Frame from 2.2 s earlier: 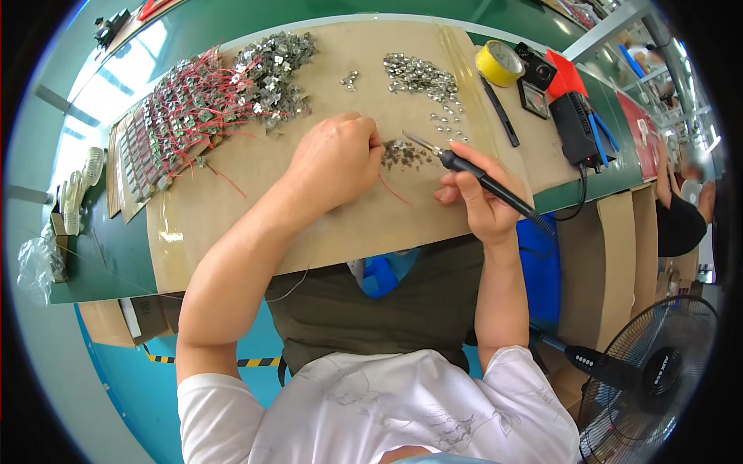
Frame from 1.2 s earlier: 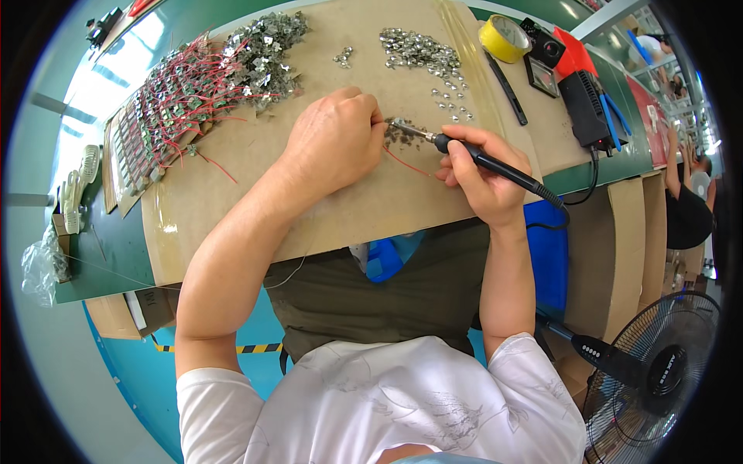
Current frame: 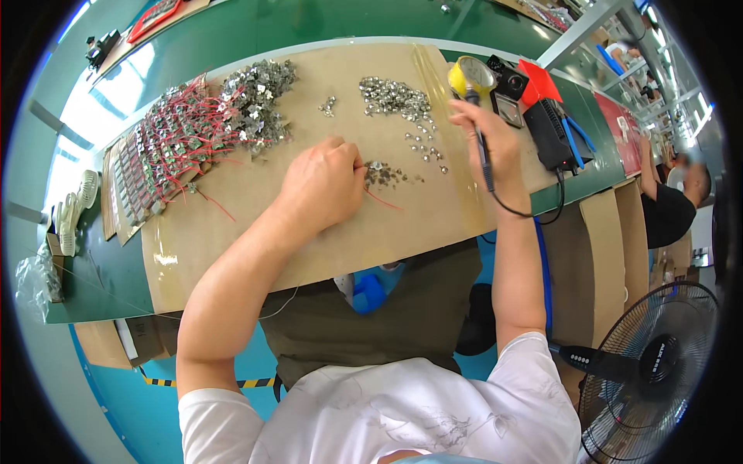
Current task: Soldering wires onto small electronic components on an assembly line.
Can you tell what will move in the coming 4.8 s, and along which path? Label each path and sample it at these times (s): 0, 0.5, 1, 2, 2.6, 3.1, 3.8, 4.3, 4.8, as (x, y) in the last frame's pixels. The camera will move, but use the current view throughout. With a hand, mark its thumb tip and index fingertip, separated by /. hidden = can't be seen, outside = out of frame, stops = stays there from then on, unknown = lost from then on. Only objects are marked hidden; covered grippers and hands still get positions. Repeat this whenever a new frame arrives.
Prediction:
black soldering iron: (477, 125) (419, 150) (409, 165) (403, 182) (474, 192) (462, 200) stops
small circuit board with red wires: (369, 169) (370, 168) (369, 168) (326, 164) (362, 166) (378, 171) (380, 169) (382, 168) (374, 167)
left hand: (357, 171)/(350, 170) (358, 169)/(352, 169) (358, 172)/(351, 170) (325, 157)/(319, 151) (375, 154)/(367, 150) (370, 169)/(370, 169) (372, 171)/(370, 171) (375, 170)/(372, 171) (360, 162)/(372, 158)
right hand: (461, 119)/(453, 101) (417, 149)/(398, 133) (401, 162)/(387, 145) (397, 177)/(382, 158) (451, 185)/(452, 165) (439, 188)/(439, 175) stops

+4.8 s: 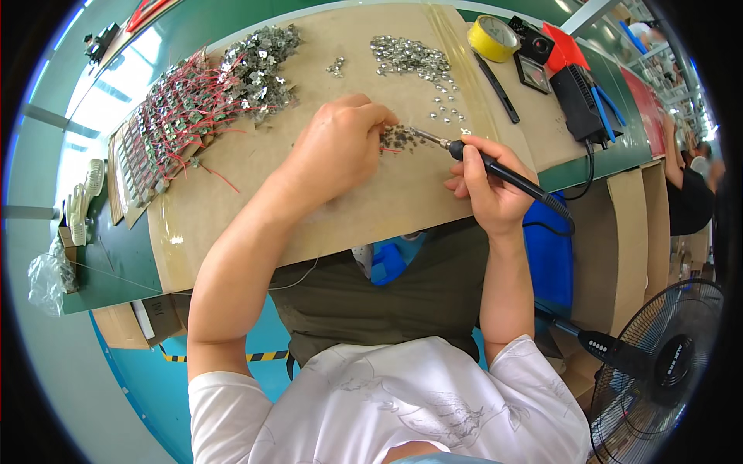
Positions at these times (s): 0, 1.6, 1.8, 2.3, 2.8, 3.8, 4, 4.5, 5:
black soldering iron: (489, 165) (484, 162) (485, 163) (491, 163) (484, 163) (394, 60) (330, 67) (304, 82) (404, 103)
thin solder wire: (301, 278) (302, 278) (303, 278) (303, 279) (305, 277) (309, 273) (315, 270) (303, 280) (303, 283)
left hand: (374, 125)/(388, 120) (384, 138)/(384, 134) stops
right hand: (466, 151)/(463, 136) (460, 150)/(459, 136) (460, 150)/(459, 136) (468, 150)/(465, 135) (460, 150)/(458, 135) (355, 61)/(342, 41) (311, 97)/(295, 67) (302, 94)/(283, 74) (395, 101)/(383, 85)

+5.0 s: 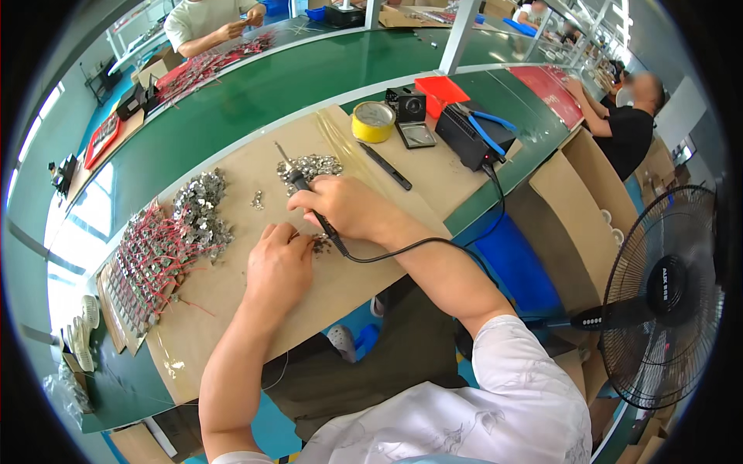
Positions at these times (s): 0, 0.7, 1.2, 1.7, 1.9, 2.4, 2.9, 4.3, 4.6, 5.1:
black soldering iron: (316, 211) (318, 201) (334, 182) (328, 204) (336, 220) (302, 216) (295, 211) (363, 230) (386, 222) (377, 227)
small circuit board with red wires: hidden (265, 252) (213, 105) (244, 92) stops
small circuit board with red wires: hidden hidden hidden hidden hidden hidden (165, 303) (307, 280) stops
thin solder wire: (282, 372) (266, 366) (232, 324) hidden hidden hidden hidden hidden (271, 374) (273, 372)
left hand: (310, 247)/(310, 243) (268, 273)/(252, 273) (195, 125)/(189, 124) (199, 260)/(195, 257) (139, 318)/(130, 312) (133, 330)/(127, 325) (156, 318)/(149, 300) (262, 216)/(258, 222) (282, 228)/(280, 228) (289, 236)/(285, 233)
right hand: (309, 211)/(295, 203) (311, 209)/(297, 196) (315, 188)/(309, 175) (318, 214)/(303, 203) (319, 218)/(301, 206) (303, 222)/(287, 212) (298, 221)/(283, 211) (330, 226)/(319, 191) (364, 219)/(355, 204) (357, 223)/(347, 216)

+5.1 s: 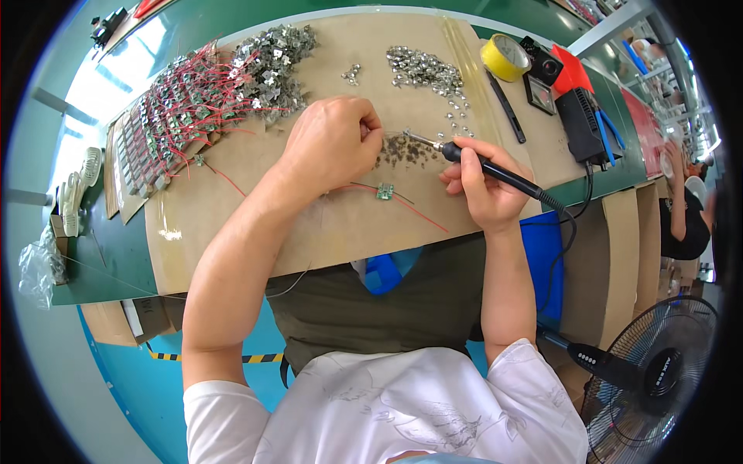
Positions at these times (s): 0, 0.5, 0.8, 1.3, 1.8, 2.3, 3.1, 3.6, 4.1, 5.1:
black soldering iron: (484, 166) (480, 163) (480, 162) (479, 163) (478, 163) (450, 196) (451, 171) (486, 163) (478, 164) (480, 163)
small circuit board with red wires: (384, 191) (384, 191) (384, 191) (384, 191) (384, 191) (384, 191) (398, 146) (392, 139) stops
thin solder wire: (293, 285) (293, 285) (293, 285) (293, 285) (292, 285) (295, 287) (277, 283) (292, 288) stops
left hand: (373, 131)/(368, 126) (374, 134)/(368, 129) (372, 133)/(368, 132) (372, 134)/(369, 131) (375, 133)/(370, 131) (359, 102)/(359, 109) (385, 145)/(383, 142) (379, 135)/(375, 134) stops
right hand: (464, 151)/(456, 139) (460, 149)/(452, 138) (460, 148)/(452, 138) (459, 150)/(449, 138) (460, 148)/(450, 136) (430, 176)/(430, 153) (419, 159)/(426, 137) (464, 155)/(461, 130) (457, 152)/(452, 138) (459, 149)/(453, 135)

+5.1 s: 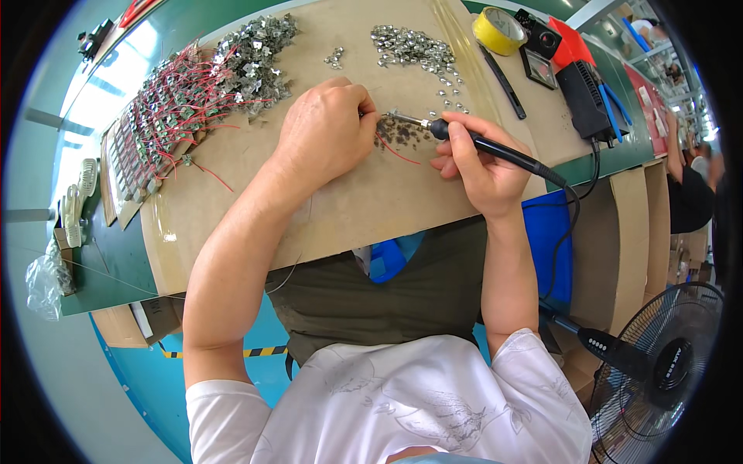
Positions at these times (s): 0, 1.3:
black soldering iron: (476, 142) (443, 144)
right hand: (452, 128)/(445, 114) (429, 126)/(422, 107)

